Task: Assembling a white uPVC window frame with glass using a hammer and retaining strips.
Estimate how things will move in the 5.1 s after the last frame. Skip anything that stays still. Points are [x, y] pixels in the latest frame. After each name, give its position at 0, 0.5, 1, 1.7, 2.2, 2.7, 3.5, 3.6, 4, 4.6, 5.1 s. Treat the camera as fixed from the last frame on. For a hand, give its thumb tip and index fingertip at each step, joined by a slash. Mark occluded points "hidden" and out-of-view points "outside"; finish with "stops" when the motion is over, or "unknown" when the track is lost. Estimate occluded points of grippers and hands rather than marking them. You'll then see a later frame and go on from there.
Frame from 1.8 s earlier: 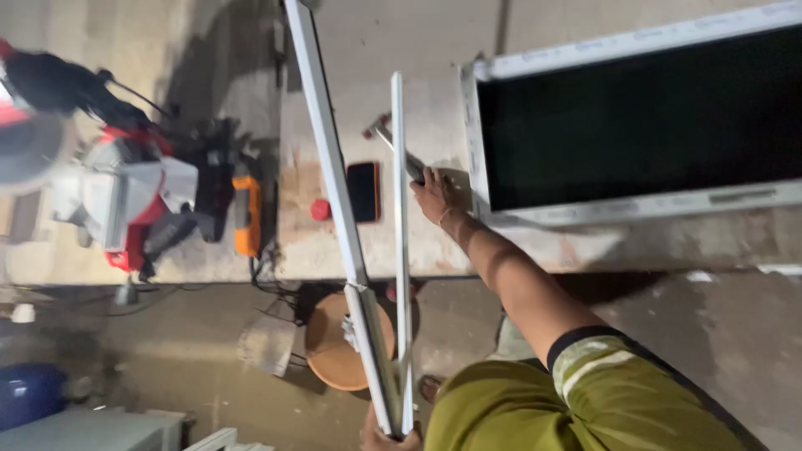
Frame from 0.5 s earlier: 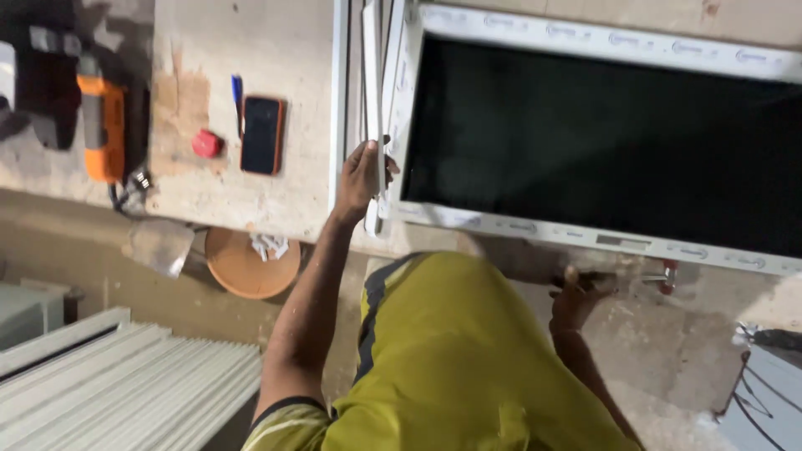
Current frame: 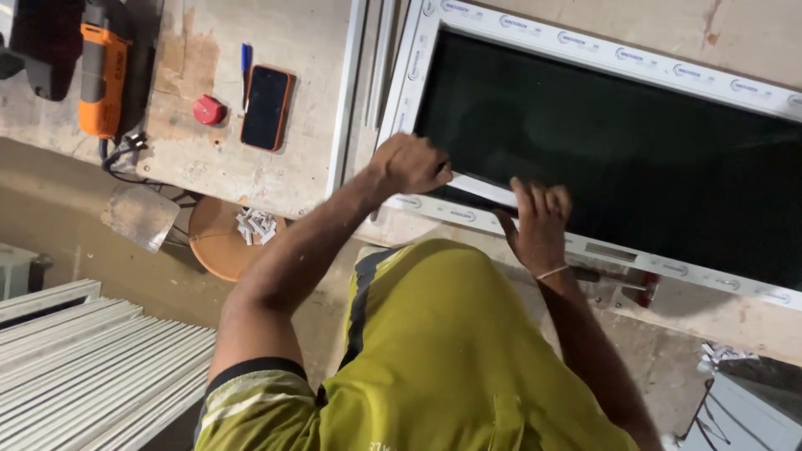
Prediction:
red-faced mallet hammer: [612, 279] [612, 279] [612, 279] [594, 273] [550, 229] [456, 190] [436, 177] [442, 179] [455, 124] [443, 88] [409, 77]
short white retaining strip: [482, 190] [437, 85] [446, 93] [447, 77] [451, 67] [450, 81] [450, 67] [438, 64] [398, 55] [402, 31] [402, 31]
left hand: [449, 169]/[437, 169] [402, 117]/[407, 89] [395, 128]/[397, 91] [450, 115]/[421, 56] [454, 104]/[426, 46] [460, 91]/[431, 36] [451, 80]/[431, 24] [441, 79]/[425, 21] [353, 120]/[399, 108] [323, 120]/[372, 117] [328, 121]/[362, 121]
right hand: [505, 210]/[524, 180] [428, 136]/[444, 122] [441, 131]/[452, 122] [571, 251]/[580, 272] [503, 234]/[506, 231] [443, 207]/[457, 188] [422, 199]/[442, 184] [433, 197]/[444, 182] [445, 118]/[456, 112] [421, 54]/[428, 51] [389, 64]/[407, 60]

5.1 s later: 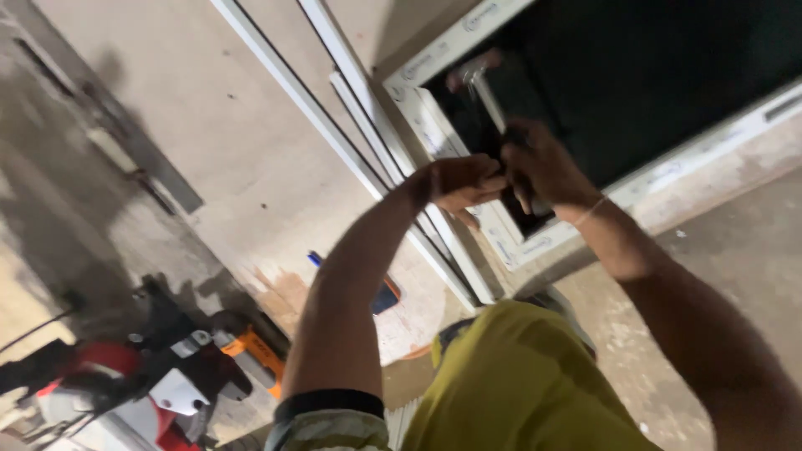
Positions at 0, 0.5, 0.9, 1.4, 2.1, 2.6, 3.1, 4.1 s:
red-faced mallet hammer: [500, 128] [593, 199] [580, 239] [582, 225] [566, 235] [604, 208] [581, 222] [555, 225]
left hand: [482, 238]/[497, 201] [473, 218]/[484, 170] [469, 190]/[500, 179] [487, 192]/[503, 154] [484, 184]/[500, 144] [510, 185]/[510, 139] [509, 164]/[507, 148] [488, 153]/[499, 134]
right hand: [500, 164]/[504, 137] [591, 243]/[603, 202] [583, 272]/[582, 232] [578, 266]/[584, 226] [575, 274]/[580, 237] [596, 235]/[605, 197] [576, 256]/[593, 216] [569, 254]/[565, 225]

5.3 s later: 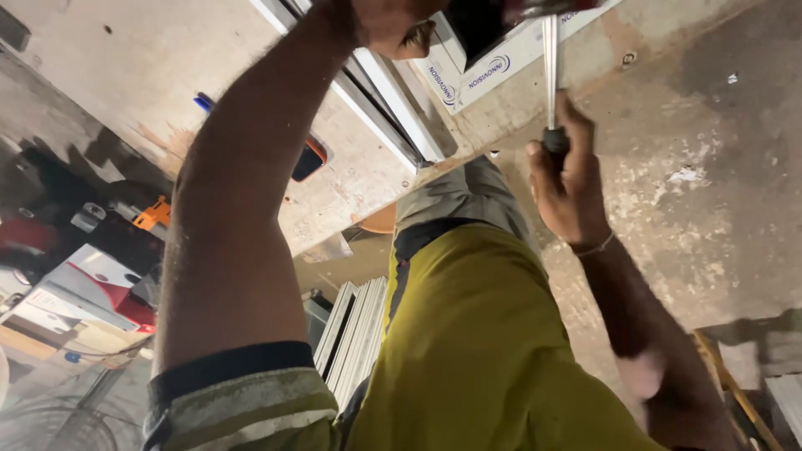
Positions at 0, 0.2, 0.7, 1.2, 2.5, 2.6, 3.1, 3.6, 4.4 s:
red-faced mallet hammer: [551, 100] [505, 108] [560, 96] [512, 92] [466, 63] [455, 67] outside outside outside
left hand: [415, 30]/[427, 6] [422, 41]/[432, 9] [416, 24]/[411, 20] [428, 37]/[427, 27] [440, 35]/[366, 17] [437, 35]/[370, 18] [431, 29]/outside [436, 41]/[432, 4] [445, 46]/[384, 14]
right hand: [538, 142]/[564, 94] [505, 163]/[517, 114] [527, 144]/[536, 131] [503, 147]/[518, 88] [458, 94]/[471, 40] [447, 101]/[457, 44] outside outside outside

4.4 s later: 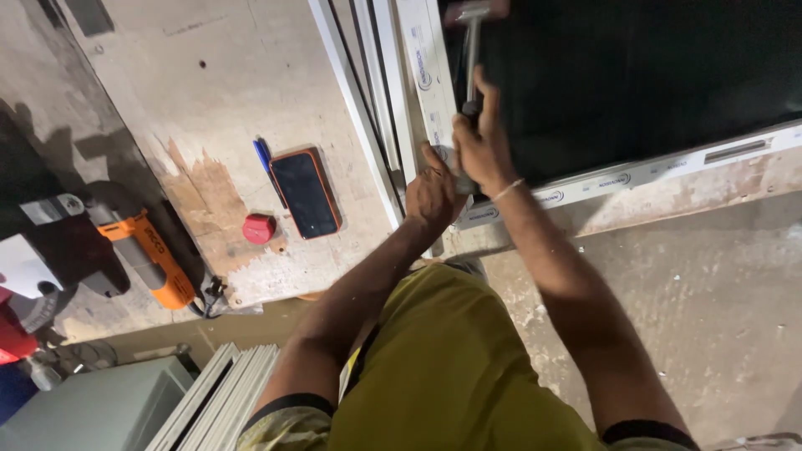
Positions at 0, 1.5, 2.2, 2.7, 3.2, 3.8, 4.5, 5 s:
red-faced mallet hammer: [471, 88] [499, 245] [615, 303] [577, 335] [646, 323] outside outside outside
short white retaining strip: [378, 85] [378, 85] [375, 93] [227, 21] [712, 100] outside outside outside
left hand: [466, 181]/[427, 141] [470, 160]/[427, 131] [390, 123]/[376, 116] [298, 79]/[288, 87] [689, 143]/[663, 140] outside outside outside
right hand: [452, 115]/[477, 73] [492, 269]/[506, 238] [590, 310]/[623, 293] [561, 337]/[580, 332] [626, 324]/[646, 320] outside outside outside

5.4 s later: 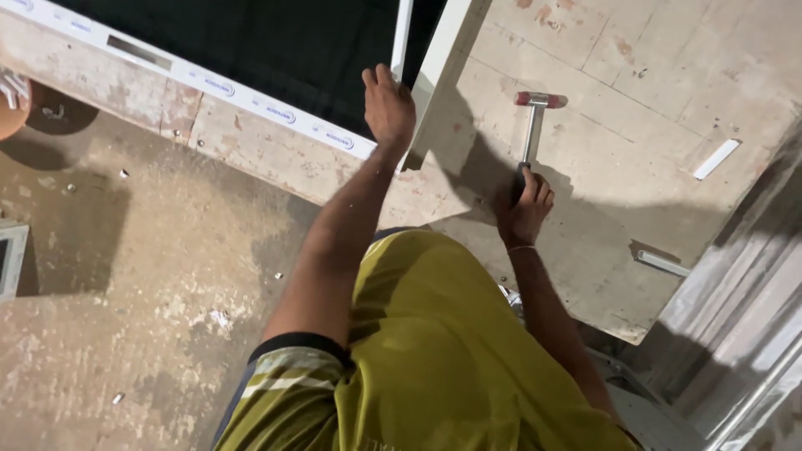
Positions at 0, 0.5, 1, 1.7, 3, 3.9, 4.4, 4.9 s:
red-faced mallet hammer: [529, 148] [549, 140] [561, 140] [367, 22] [358, 29] [348, 35] [365, 107] [323, 117]
short white retaining strip: [401, 44] [412, 60] [367, 108] [335, 145] [330, 150] [283, 112] stops
left hand: [403, 87]/[391, 76] [439, 105]/[410, 70] [405, 172]/[380, 136] [400, 118]/[395, 95] [403, 109]/[401, 95] [372, 160]/[358, 144] [369, 187]/[349, 163] [378, 180]/[365, 161]
right hand: [501, 186]/[524, 167] [520, 184]/[543, 161] [548, 181]/[564, 151] [375, 26]/[381, 14] [376, 27]/[370, 16] [363, 61]/[357, 42] [388, 114]/[364, 92] [349, 130]/[324, 111]

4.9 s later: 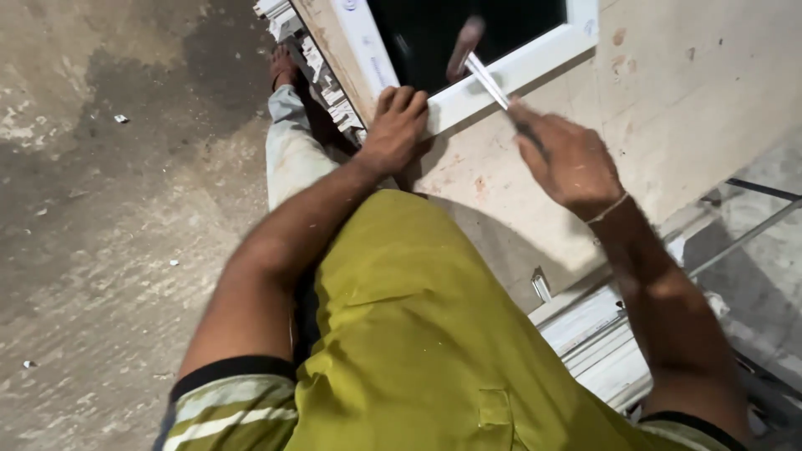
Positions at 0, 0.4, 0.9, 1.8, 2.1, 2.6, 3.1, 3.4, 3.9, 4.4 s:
red-faced mallet hammer: [501, 98] [508, 138] [500, 79] [493, 166] [497, 146] outside hidden hidden hidden hidden
left hand: [426, 143]/[422, 111] [415, 152]/[401, 78] [306, 153]/[281, 121] [275, 145]/[268, 135] [192, 40]/[194, 37] outside unknown
right hand: [520, 141]/[516, 100] [523, 170]/[516, 131] [505, 137]/[506, 85] [503, 206]/[517, 176] [487, 189]/[513, 165] outside unknown

